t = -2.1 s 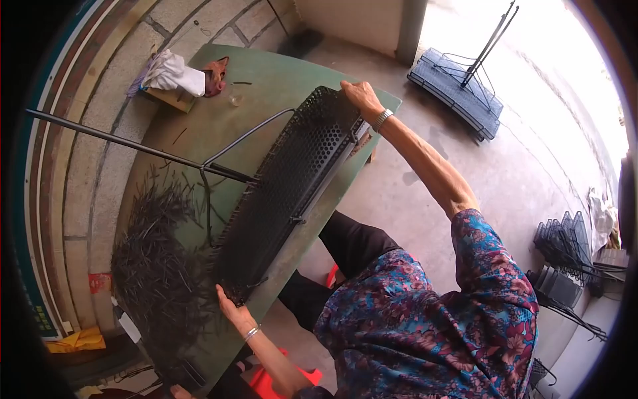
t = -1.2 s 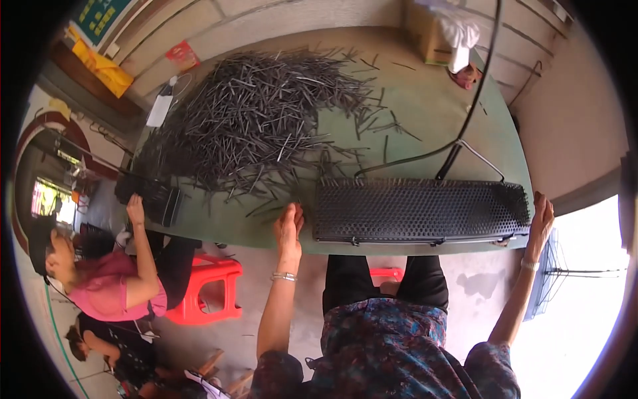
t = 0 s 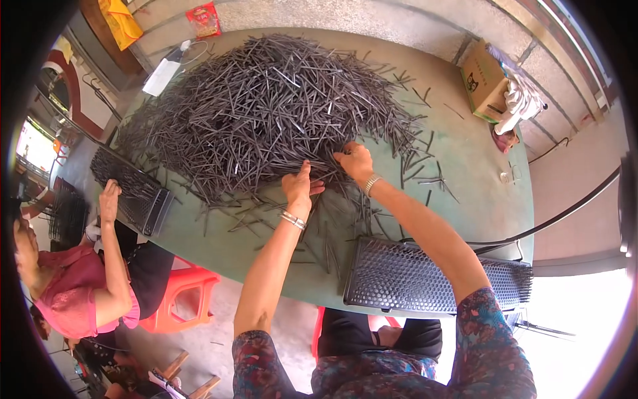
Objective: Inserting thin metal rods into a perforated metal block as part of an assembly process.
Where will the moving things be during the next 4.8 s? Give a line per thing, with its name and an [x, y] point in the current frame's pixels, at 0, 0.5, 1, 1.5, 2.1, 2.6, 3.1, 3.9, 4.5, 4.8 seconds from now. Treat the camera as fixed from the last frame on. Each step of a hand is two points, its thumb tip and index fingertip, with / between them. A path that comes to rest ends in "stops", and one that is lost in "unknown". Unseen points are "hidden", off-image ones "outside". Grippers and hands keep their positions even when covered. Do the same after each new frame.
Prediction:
bundle of thin dark metal rods: [337, 163] [346, 191] [342, 188] [339, 190] [342, 186] [339, 172] [330, 167] [334, 183] [308, 197] [309, 206]
left hand: [306, 157]/[310, 171] [338, 191]/[339, 196] [324, 190]/[322, 201] [333, 161]/[336, 176] [329, 154]/[334, 160] [329, 140]/[332, 147] [308, 135]/[314, 142] [333, 156]/[341, 160] [323, 206]/[304, 197] [330, 205]/[310, 193]
right hand: [334, 156]/[345, 149] [351, 184]/[349, 176] [359, 171]/[367, 170] [343, 171]/[347, 174] [346, 167]/[348, 165] [355, 193]/[359, 192] [359, 174]/[358, 184] [341, 183]/[347, 175] [291, 202]/[303, 193] [294, 197]/[301, 182]

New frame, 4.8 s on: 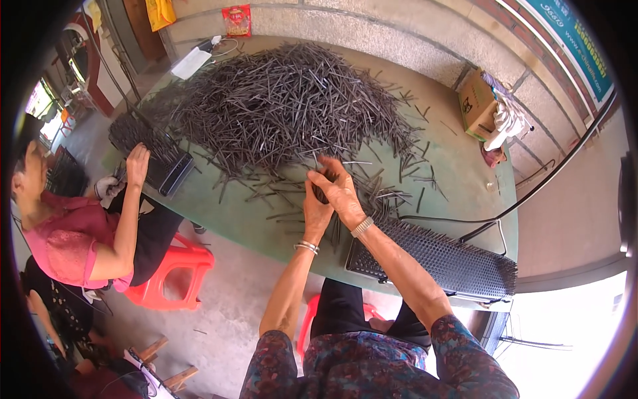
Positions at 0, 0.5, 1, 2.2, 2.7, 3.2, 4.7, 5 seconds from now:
bundle of thin dark metal rods: [321, 186] [318, 192] [299, 197] [311, 213] [313, 216] [315, 217] [437, 298] [445, 304]
small pinch of thin metal rods: hidden hidden hidden hidden hidden [338, 196] [482, 296] [516, 289]
left hand: [337, 188]/[321, 177] [331, 192]/[330, 194] [304, 183]/[309, 185] [322, 213]/[311, 208] [326, 215]/[316, 207] [323, 208]/[325, 206] [448, 299]/[446, 301] [455, 301]/[454, 301]
right hand: [312, 172]/[317, 164] [343, 127]/[332, 144] [310, 177]/[328, 183] [300, 211]/[303, 189] [311, 202]/[312, 198] [344, 168]/[340, 171] [500, 290]/[494, 290] [526, 288]/[523, 288]

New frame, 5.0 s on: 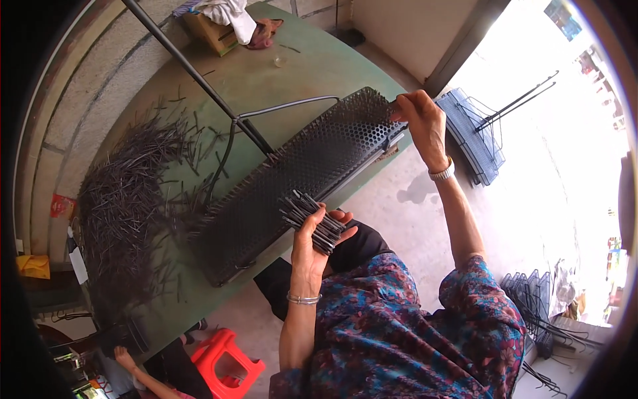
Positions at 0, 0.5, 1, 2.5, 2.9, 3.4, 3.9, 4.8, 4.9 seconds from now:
bundle of thin dark metal rods: [315, 222] [342, 212] [344, 202] [337, 193] [333, 193] stops
small pinch of thin metal rods: hidden hidden hidden [353, 179] [354, 172] [344, 109] hidden hidden hidden
left hand: [321, 210]/[325, 208] [353, 202]/[356, 204] [355, 190]/[360, 196] [350, 179]/[355, 179] [347, 177]/[352, 176] [344, 180]/[348, 181] [342, 179]/[345, 181] stops
right hand: [402, 99]/[400, 101] [382, 101]/[381, 101] [364, 107]/[364, 104] [353, 160]/[351, 154] [356, 151]/[354, 154] [349, 97]/[349, 97] [335, 113]/[336, 107] [343, 156]/[341, 159] [345, 155]/[343, 158]

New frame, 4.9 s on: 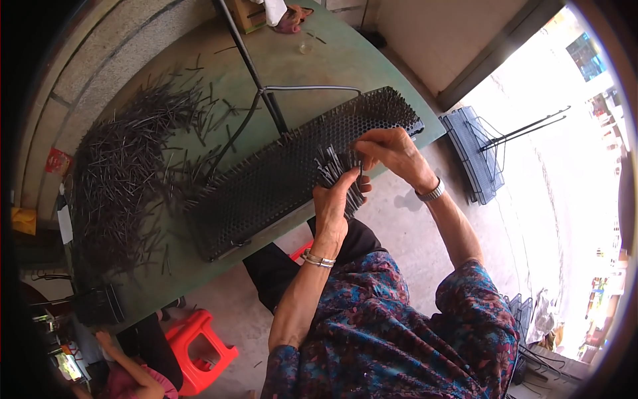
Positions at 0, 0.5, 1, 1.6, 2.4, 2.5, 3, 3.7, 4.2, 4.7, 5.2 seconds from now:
small pinch of thin metal rods: [359, 163] [366, 163] [373, 104] hidden hidden hidden hidden hidden hidden hidden hidden
small pinch of thin metal rods: hidden hidden hidden hidden hidden hidden [365, 171] [390, 109] hidden hidden hidden
left hand: [356, 168]/[358, 167] [356, 172]/[357, 171] [363, 180]/[364, 180] [358, 170]/[362, 176] [363, 170]/[365, 171] [363, 169]/[365, 168] [365, 173]/[367, 172] [356, 171]/[360, 170] [361, 173]/[363, 174] stops
right hand: [362, 145]/[358, 149] [373, 136]/[370, 137] [380, 92]/[378, 90] [363, 103]/[363, 99] [361, 160]/[358, 157] [364, 160]/[361, 159] [367, 158]/[363, 158] [397, 101]/[397, 99] [393, 106]/[392, 103] [394, 110]/[391, 106] [375, 109]/[375, 105]

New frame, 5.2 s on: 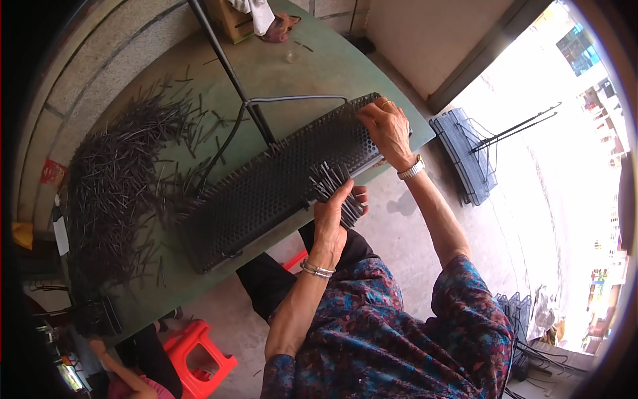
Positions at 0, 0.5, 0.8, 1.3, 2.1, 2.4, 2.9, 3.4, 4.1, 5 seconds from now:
right hand: [361, 116]/[361, 112] [362, 117]/[362, 111] [351, 156]/[351, 147] [389, 116]/[389, 114] [366, 115]/[369, 114] [367, 115]/[365, 110] [355, 149]/[356, 144] [349, 165]/[347, 167] [350, 169]/[347, 168] [371, 104]/[369, 102]

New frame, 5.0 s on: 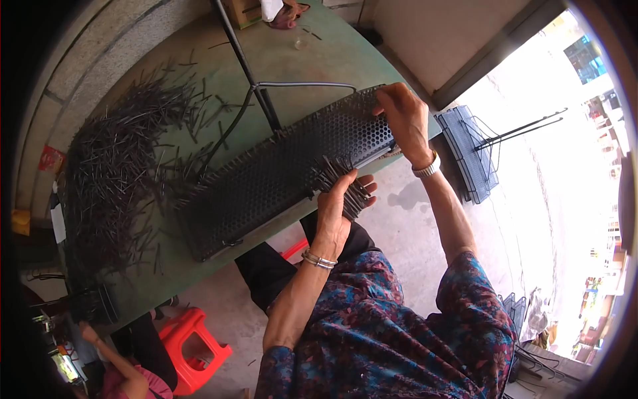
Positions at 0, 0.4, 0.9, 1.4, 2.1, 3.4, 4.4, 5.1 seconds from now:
right hand: [381, 95]/[380, 94] [365, 90]/[368, 89] [363, 91]/[365, 89] [356, 96]/[356, 94] [350, 98]/[350, 95] [353, 148]/[349, 151] [379, 97]/[376, 91] [365, 108]/[364, 103]

